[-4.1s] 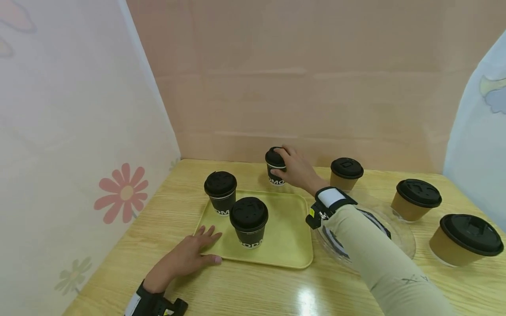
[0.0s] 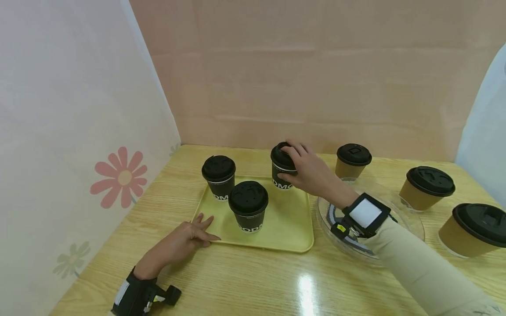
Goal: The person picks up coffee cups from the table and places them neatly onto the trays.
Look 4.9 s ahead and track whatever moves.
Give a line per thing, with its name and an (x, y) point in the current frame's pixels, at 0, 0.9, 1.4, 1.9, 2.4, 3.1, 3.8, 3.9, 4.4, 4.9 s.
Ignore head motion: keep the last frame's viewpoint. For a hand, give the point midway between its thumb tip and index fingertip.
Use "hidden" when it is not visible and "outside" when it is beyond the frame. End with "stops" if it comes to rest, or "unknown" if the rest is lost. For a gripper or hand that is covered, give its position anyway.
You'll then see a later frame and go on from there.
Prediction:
black lidded coffee cup: (284, 166) (283, 182) stops
right hand: (284, 163) (282, 181) (281, 183) (281, 183) (280, 183) (279, 179) (300, 160) (306, 156) (327, 150) (339, 147)

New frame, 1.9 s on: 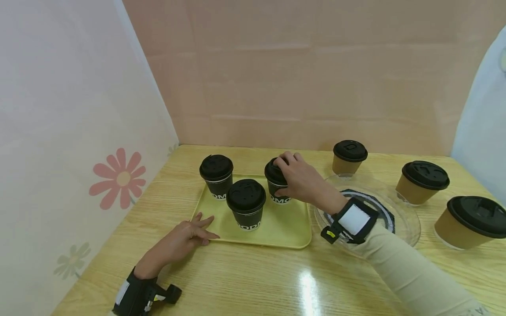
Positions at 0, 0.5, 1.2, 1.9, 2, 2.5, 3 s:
right hand: (278, 181) (278, 180) (276, 177) (297, 157) (303, 153) (323, 148) (335, 143)

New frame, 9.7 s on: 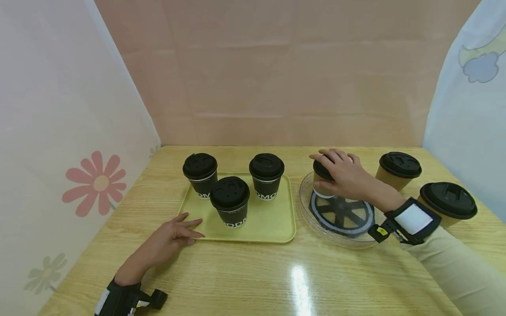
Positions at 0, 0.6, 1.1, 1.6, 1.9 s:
right hand: (318, 171) (339, 156) (360, 148) (375, 144) (382, 150)

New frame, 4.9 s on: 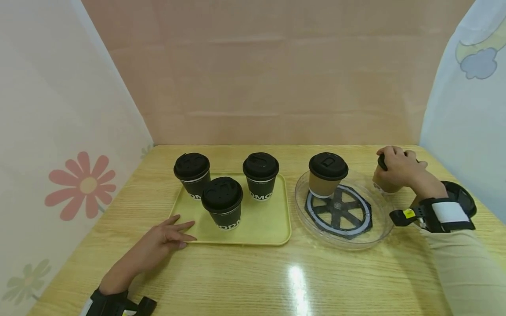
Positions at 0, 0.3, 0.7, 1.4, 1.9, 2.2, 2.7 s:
brown coffee cup with black lid: (392, 173) (391, 172) (391, 172) (391, 172) (391, 171) (391, 171) (397, 163)

